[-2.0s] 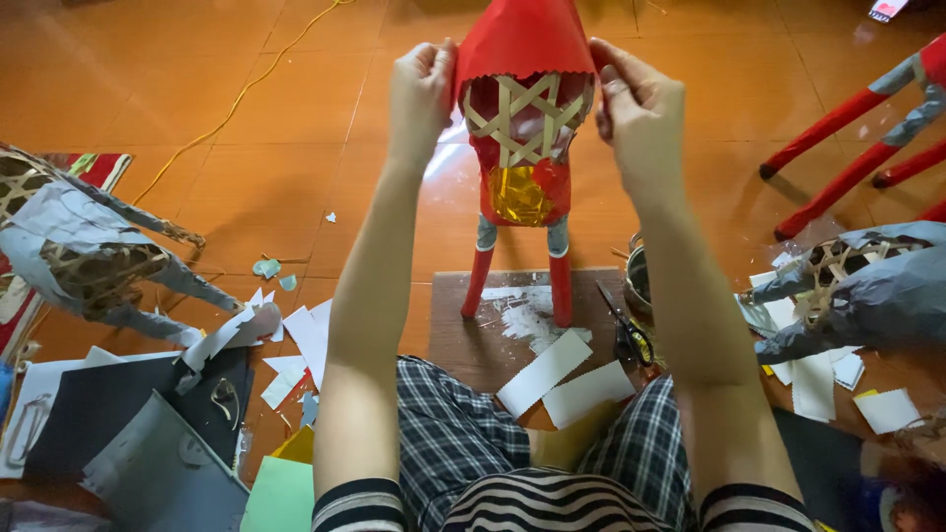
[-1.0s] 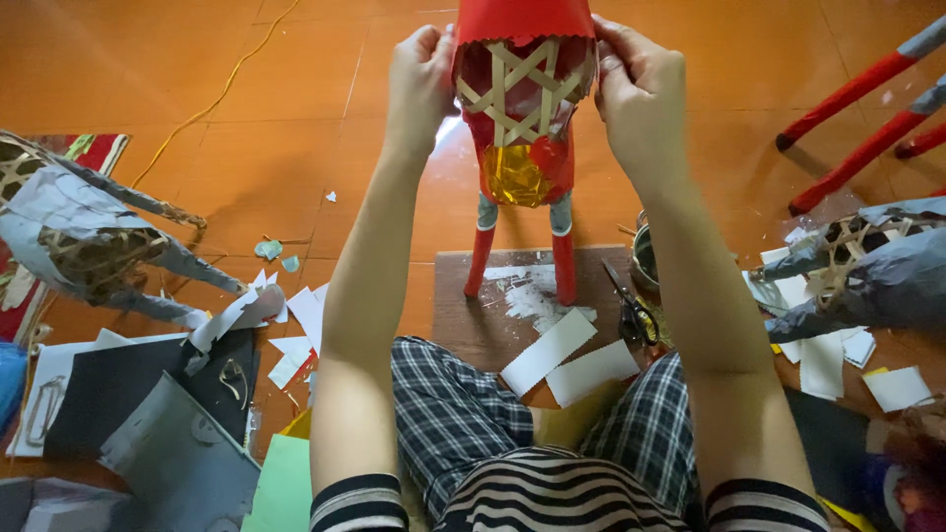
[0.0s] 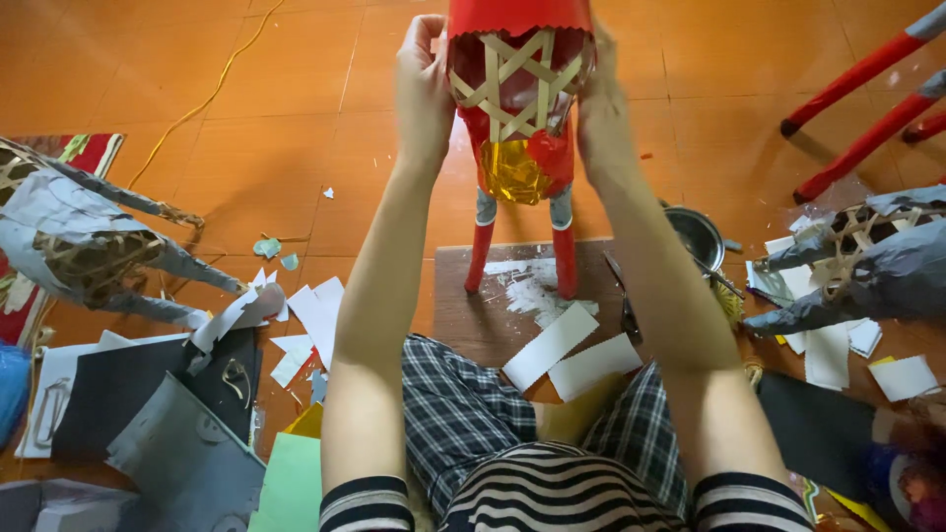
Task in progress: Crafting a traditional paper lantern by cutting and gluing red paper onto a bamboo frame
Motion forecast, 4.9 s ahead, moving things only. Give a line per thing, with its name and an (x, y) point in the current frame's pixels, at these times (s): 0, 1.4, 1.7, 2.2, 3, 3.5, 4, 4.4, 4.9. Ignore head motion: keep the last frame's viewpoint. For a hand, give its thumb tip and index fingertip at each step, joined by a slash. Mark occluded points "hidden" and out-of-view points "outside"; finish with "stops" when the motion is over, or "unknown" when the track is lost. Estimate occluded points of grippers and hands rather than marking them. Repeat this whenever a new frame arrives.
red paper strip with white back: (550, 347) (550, 347) (559, 342) (535, 322) (524, 325) stops
thin glue brush: hidden (703, 259) (703, 259) (702, 252) (528, 307) (535, 380) (556, 358) (511, 294) (563, 314)
left hand: (458, 26)/(465, 30) (484, 277)/(478, 264) (533, 370)/(512, 345) (520, 357)/(513, 349) (522, 349)/(516, 344) (517, 352)/(517, 354) (511, 345)/(511, 349) (513, 347)/(517, 351) (519, 344)/(521, 347)
right hand: (596, 53)/(570, 22) (583, 290)/(583, 277) (649, 293)/(655, 282) (706, 288)/(707, 294) (560, 332)/(546, 315) (566, 407)/(555, 395) (568, 368)/(560, 350) (530, 320)/(524, 305) (567, 329)/(564, 316)

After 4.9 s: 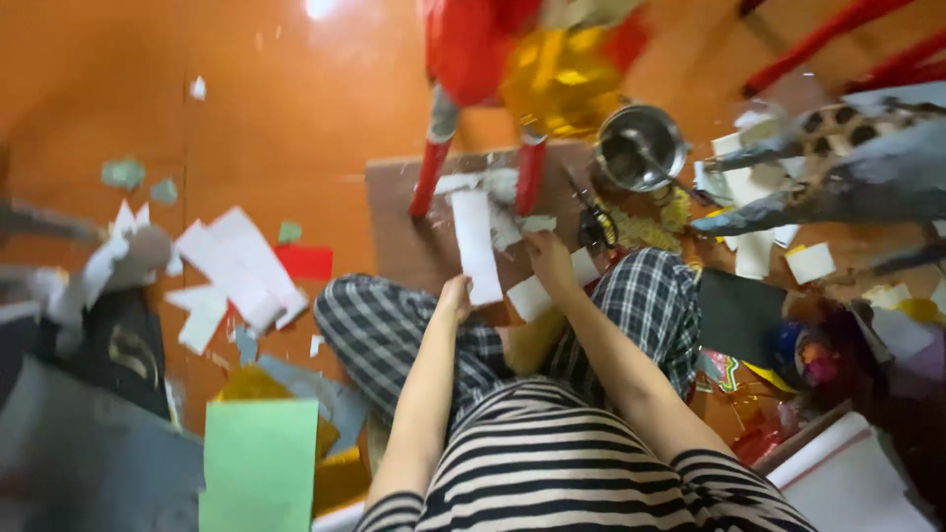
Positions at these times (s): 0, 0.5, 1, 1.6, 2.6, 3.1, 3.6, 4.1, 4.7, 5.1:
red paper strip with white back: (476, 245) (482, 225) (503, 220) (509, 229) outside outside outside outside outside hidden
thin glue brush: (523, 236) (584, 195) (646, 152) (690, 171) hidden hidden hidden hidden hidden hidden
left hand: (475, 270)/(474, 271) (474, 243)/(485, 247) (479, 218)/(496, 220) (494, 246)/(484, 204) outside outside outside outside outside (362, 23)/(377, 7)
right hand: (527, 250)/(522, 236) (557, 299)/(547, 290) (633, 163)/(629, 158) (553, 219)/(542, 217) outside outside outside outside outside (637, 22)/(612, 41)

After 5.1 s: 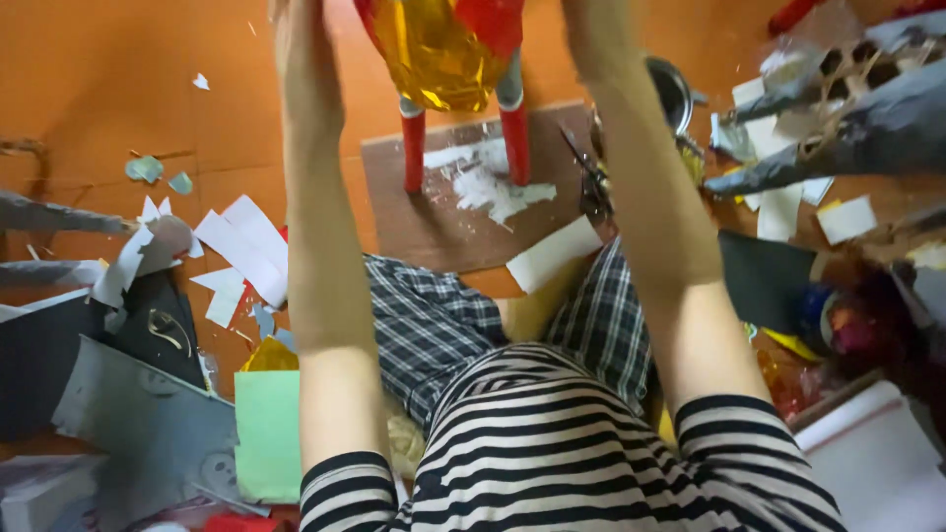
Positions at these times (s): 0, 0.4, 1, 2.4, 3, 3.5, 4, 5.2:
short white paper strip: (554, 254) (554, 254) (571, 239) (499, 226) (500, 221) (509, 218) (505, 227) (505, 227)
thin glue brush: hidden (639, 137) (640, 122) (659, 106) (629, 124) (647, 155) (645, 130) (649, 118)
long white paper strip: (241, 257) (241, 257) (241, 257) (241, 257) (241, 257) (241, 257) (241, 257) (316, 233)
left hand: (305, 3)/outside (514, 262)/(511, 241) (539, 260)/(535, 248) (487, 247)/(489, 245) (492, 246)/(486, 241) (505, 234)/(486, 217) (412, 229)/(414, 218) (367, 236)/(360, 223)
right hand: outside (603, 164)/(607, 152) (652, 129)/(653, 132) (648, 135)/(646, 129) (638, 145)/(634, 141) (641, 157)/(637, 157) (645, 149)/(628, 146) (472, 251)/(466, 226)

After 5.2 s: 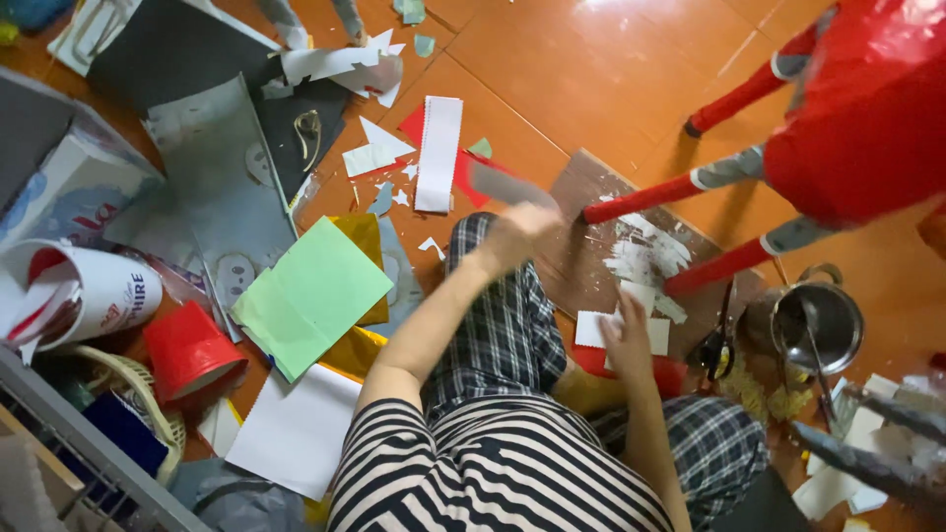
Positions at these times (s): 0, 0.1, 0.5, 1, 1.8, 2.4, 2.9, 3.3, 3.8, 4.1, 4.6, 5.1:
black-handled scissors: (718, 340) (718, 340) (718, 340) (733, 306) (711, 387) (677, 372) (662, 367) (667, 370) (662, 367) (661, 364) (716, 331) (581, 362)
long white paper strip: (510, 189) (599, 271) (582, 299) (561, 275) (644, 274) (645, 275) (644, 272) (649, 299) (640, 296) (645, 301) (655, 315) (597, 300)
left hand: (546, 229)/(555, 217) (591, 293)/(602, 288) (635, 290)/(645, 290) (616, 248)/(623, 214) (690, 269)/(699, 236) (680, 274)/(691, 236) (678, 277)/(695, 241) (662, 308)/(688, 290) (663, 301)/(679, 290) (665, 309)/(678, 299) (672, 323)/(677, 304) (648, 287)/(649, 277)
right hand: (607, 316)/(620, 293) (585, 310)/(598, 276) (588, 311)/(590, 300) (718, 324)/(746, 311) (709, 442)/(701, 385) (670, 428)/(666, 377) (665, 428)/(660, 377) (712, 442)/(662, 361) (687, 411)/(667, 369) (673, 404)/(663, 389) (692, 339)/(757, 328) (582, 385)/(608, 348)

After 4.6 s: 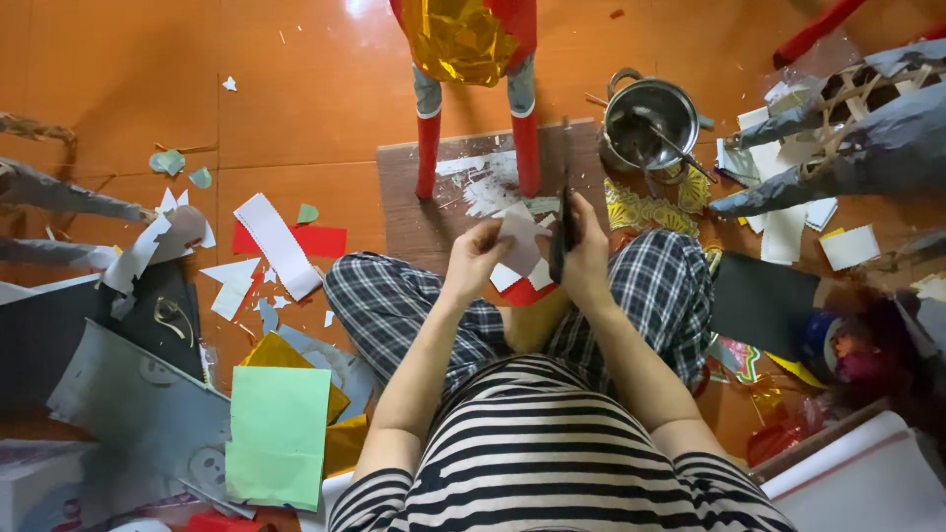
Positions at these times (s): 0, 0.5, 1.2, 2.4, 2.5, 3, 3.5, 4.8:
black-handled scissors: (565, 214) (495, 325) (539, 283) (612, 199) stops
long white paper strip: (517, 241) (474, 265) (498, 230) (503, 216) stops
left hand: (515, 243)/(508, 226) (481, 230)/(482, 219) (478, 251)/(490, 236) (463, 226)/(462, 221) (465, 235)/(470, 231) (494, 253)/(494, 250) stops
right hand: (537, 242)/(568, 195) (497, 346)/(486, 303) (551, 320)/(524, 278) (577, 243)/(575, 243) (563, 256)/(563, 256) (553, 263)/(552, 263) stops

